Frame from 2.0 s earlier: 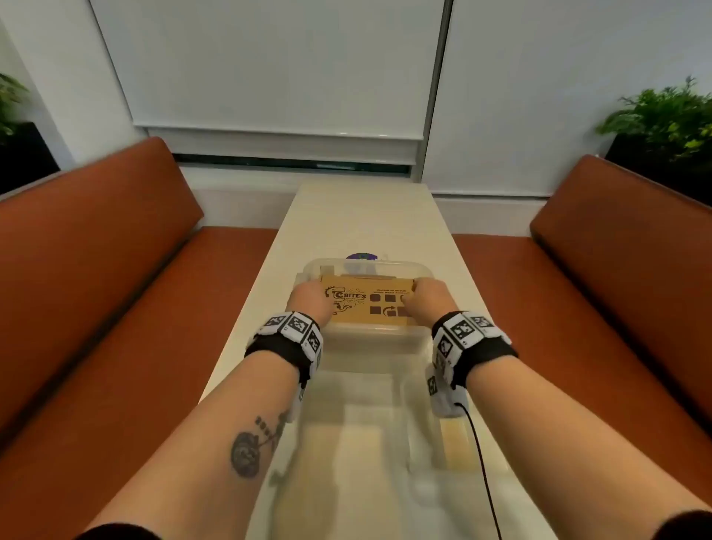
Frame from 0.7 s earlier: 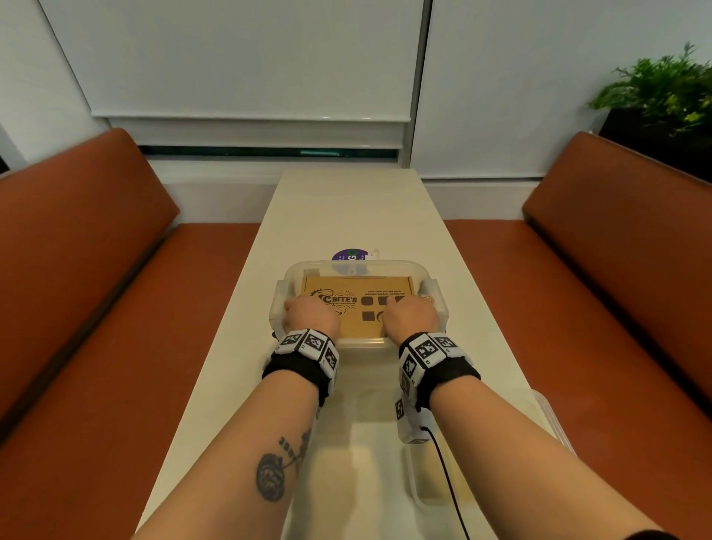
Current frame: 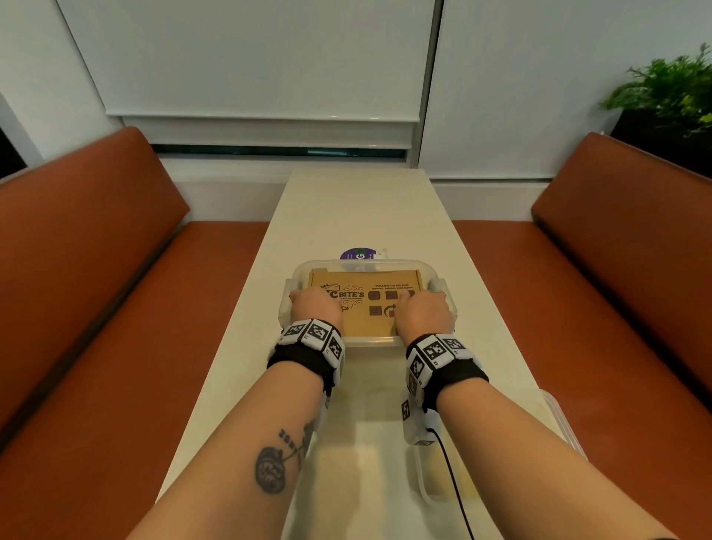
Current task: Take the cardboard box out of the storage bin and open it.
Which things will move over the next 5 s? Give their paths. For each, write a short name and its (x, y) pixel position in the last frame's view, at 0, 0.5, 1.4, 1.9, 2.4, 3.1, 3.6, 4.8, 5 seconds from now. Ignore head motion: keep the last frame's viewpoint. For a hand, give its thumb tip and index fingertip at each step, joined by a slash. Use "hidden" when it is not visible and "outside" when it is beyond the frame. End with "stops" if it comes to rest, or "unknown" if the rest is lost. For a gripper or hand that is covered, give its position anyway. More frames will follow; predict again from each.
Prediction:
brown cardboard box: (366, 302) (364, 297) (336, 307) (282, 440) (296, 474) (295, 471) (298, 481) (316, 441) (313, 443)
left hand: (335, 295)/(317, 303) (326, 296)/(318, 304) (296, 290)/(272, 304) (235, 415)/(210, 440) (265, 463)/(228, 470) (217, 454)/(230, 443) (213, 468)/(235, 453) (258, 369)/(256, 364) (259, 357)/(254, 365)
right hand: (410, 287)/(416, 301) (413, 277)/(415, 292) (398, 266)/(405, 284) (338, 394)/(349, 405) (345, 441)/(359, 457) (281, 534)/(262, 469) (274, 515)/(264, 455) (365, 325)/(350, 319) (332, 335)/(341, 322)

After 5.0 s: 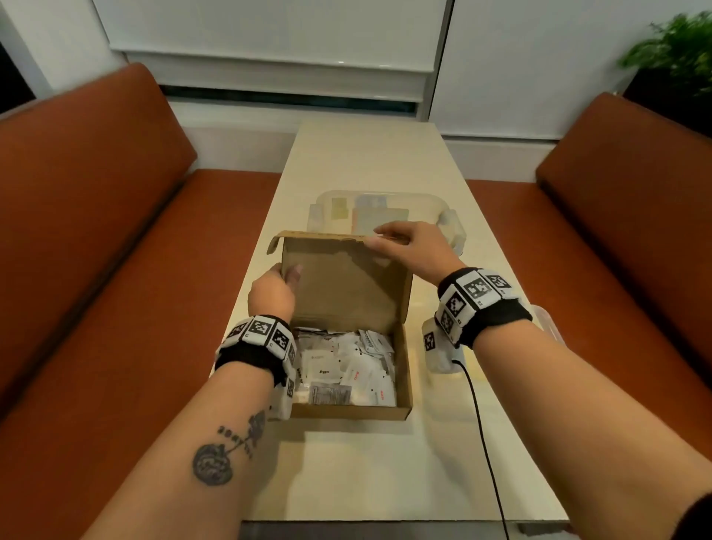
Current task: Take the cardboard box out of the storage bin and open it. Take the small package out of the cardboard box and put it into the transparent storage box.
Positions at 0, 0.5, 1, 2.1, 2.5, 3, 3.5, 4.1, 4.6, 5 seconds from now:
bunch of small white packets: hidden hidden hidden hidden hidden hidden hidden hidden (363, 343) (365, 311)
left hand: (297, 264)/(289, 275) (298, 264)/(287, 276) (294, 267)/(281, 281) (285, 285)/(282, 281) (282, 281)/(280, 279) (280, 282)/(265, 286) (325, 324)/(325, 316) (333, 339)/(336, 329) (340, 320)/(342, 320) (350, 294)/(346, 301)
right hand: (368, 236)/(372, 232) (419, 255)/(414, 247) (419, 242)/(411, 242) (404, 297)/(407, 280) (432, 288)/(426, 277) (424, 286)/(430, 288) (360, 345)/(369, 336) (357, 387)/(361, 346) (358, 354)/(367, 322) (361, 325)/(369, 318)

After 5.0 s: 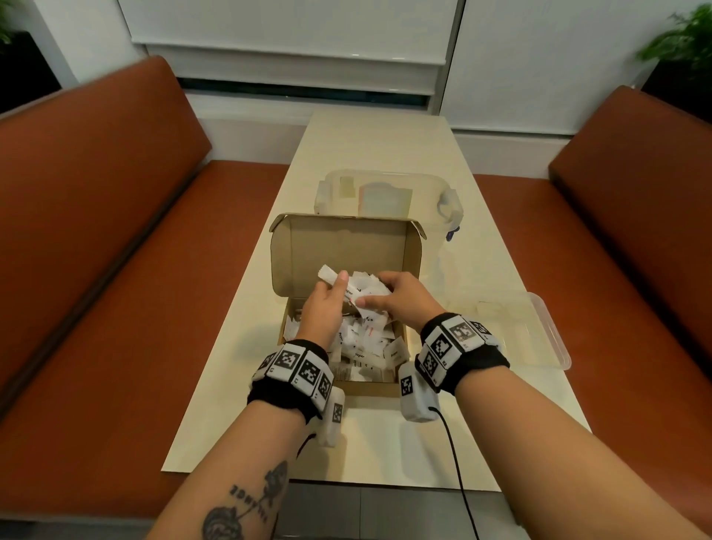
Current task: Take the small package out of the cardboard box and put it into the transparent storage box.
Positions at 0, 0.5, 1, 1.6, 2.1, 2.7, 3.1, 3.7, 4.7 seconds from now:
bunch of small white packets: (358, 288) (360, 295) (370, 291) (378, 282) (375, 275) (372, 305) (395, 312) (450, 319) (474, 319)
left hand: (344, 271)/(341, 280) (339, 273)/(345, 279) (331, 269)/(337, 268) (379, 306)/(357, 295) (346, 308)/(349, 294) (372, 299)/(378, 300) (409, 319)/(401, 301) (455, 317)/(460, 314) (486, 321)/(489, 314)
right hand: (354, 300)/(362, 294) (365, 306)/(364, 294) (381, 296)/(378, 290) (386, 278)/(383, 274) (381, 275)/(378, 269) (381, 311)/(391, 297) (407, 316)/(414, 306) (469, 316)/(469, 313) (474, 297)/(475, 296)

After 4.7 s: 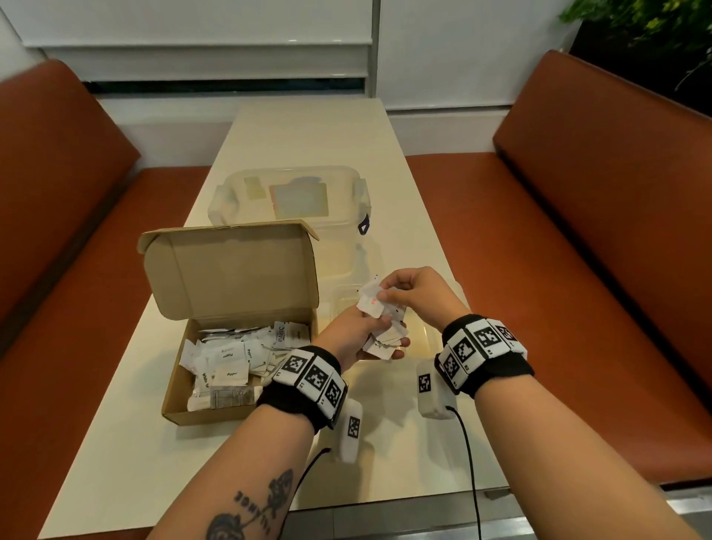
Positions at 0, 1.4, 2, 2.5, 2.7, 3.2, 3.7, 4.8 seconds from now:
bunch of small white packets: (380, 318) (371, 317) (376, 323) (374, 329) (374, 331) stops
small white packet with red print: hidden hidden (382, 312) (397, 294) (420, 286) (400, 297) (401, 302) (405, 311)
left hand: (391, 320)/(398, 311) (362, 285)/(384, 298) (370, 308)/(376, 300) (372, 313)/(377, 308) (373, 313)/(378, 308) (369, 314)/(375, 308) (370, 318)/(376, 313) (369, 311)/(376, 305)
right hand: (378, 295)/(379, 294) (378, 303)/(385, 300) (386, 303)/(383, 301) (405, 286)/(396, 286) (424, 276)/(413, 274) (409, 298)/(406, 293) (410, 286)/(406, 288) (418, 315)/(417, 309)

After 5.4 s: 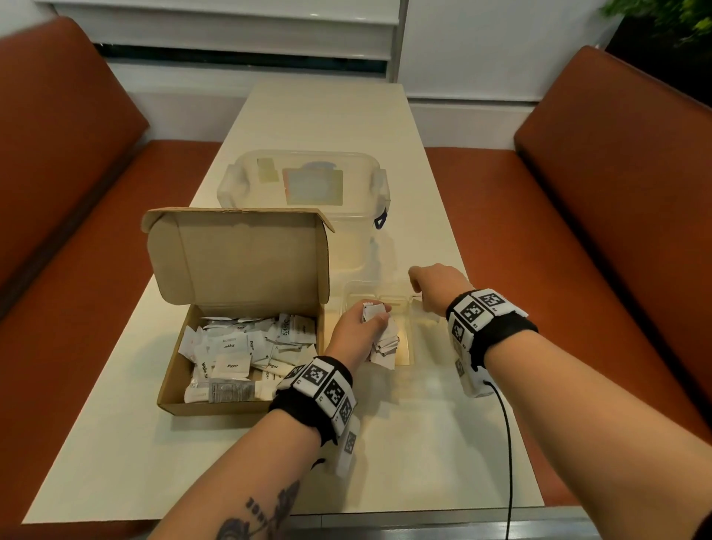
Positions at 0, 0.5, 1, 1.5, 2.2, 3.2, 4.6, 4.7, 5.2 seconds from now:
bunch of small white packets: (382, 335) (383, 336) (383, 336) (383, 337) (378, 315) (373, 317) (361, 308) (361, 308) (363, 316)
left hand: (383, 311)/(390, 306) (385, 312)/(391, 305) (387, 313)/(393, 306) (385, 312)/(392, 307) (363, 288)/(379, 297) (375, 308)/(380, 294) (362, 300)/(364, 284) (362, 301)/(364, 284) (365, 306)/(367, 291)
right hand: (429, 290)/(420, 289) (421, 291)/(415, 293) (425, 293)/(420, 294) (420, 308)/(421, 304) (380, 320)/(372, 281) (393, 306)/(378, 293) (396, 294)/(394, 294) stops

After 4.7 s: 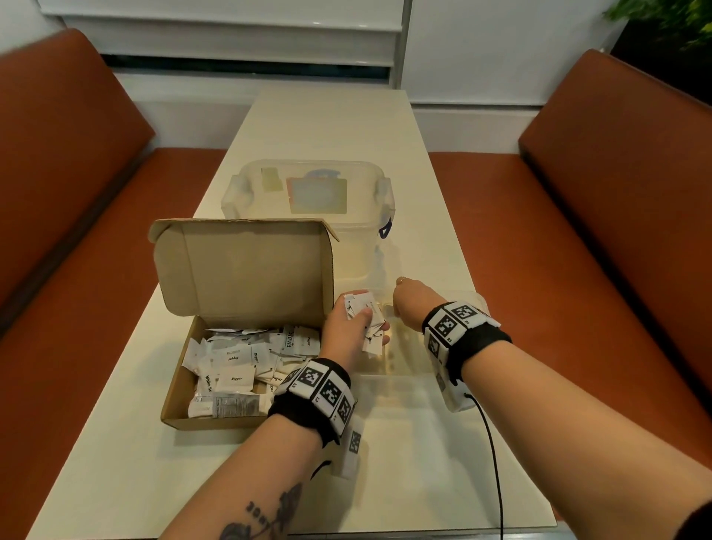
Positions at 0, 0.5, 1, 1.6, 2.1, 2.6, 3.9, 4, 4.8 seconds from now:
bunch of small white packets: (366, 320) (368, 327) (367, 334) (371, 331) (374, 333) (368, 327) (368, 328) (368, 327) (373, 333)
small white packet: hidden hidden hidden (375, 314) (382, 310) (391, 320) (394, 319) (394, 319) hidden
left hand: (367, 312)/(370, 295) (370, 317)/(373, 303) (368, 319)/(371, 307) (383, 326)/(378, 308) (384, 318)/(381, 306) (381, 320)/(379, 304) (373, 318)/(372, 304) (374, 318)/(373, 304) (374, 329)/(382, 313)
right hand: (401, 304)/(398, 302) (404, 307)/(402, 304) (411, 306)/(400, 304) (381, 300)/(380, 298) (389, 312)/(386, 300) (394, 319)/(392, 297) (400, 296)/(397, 299) (399, 297)/(395, 300) (377, 318)/(376, 301)

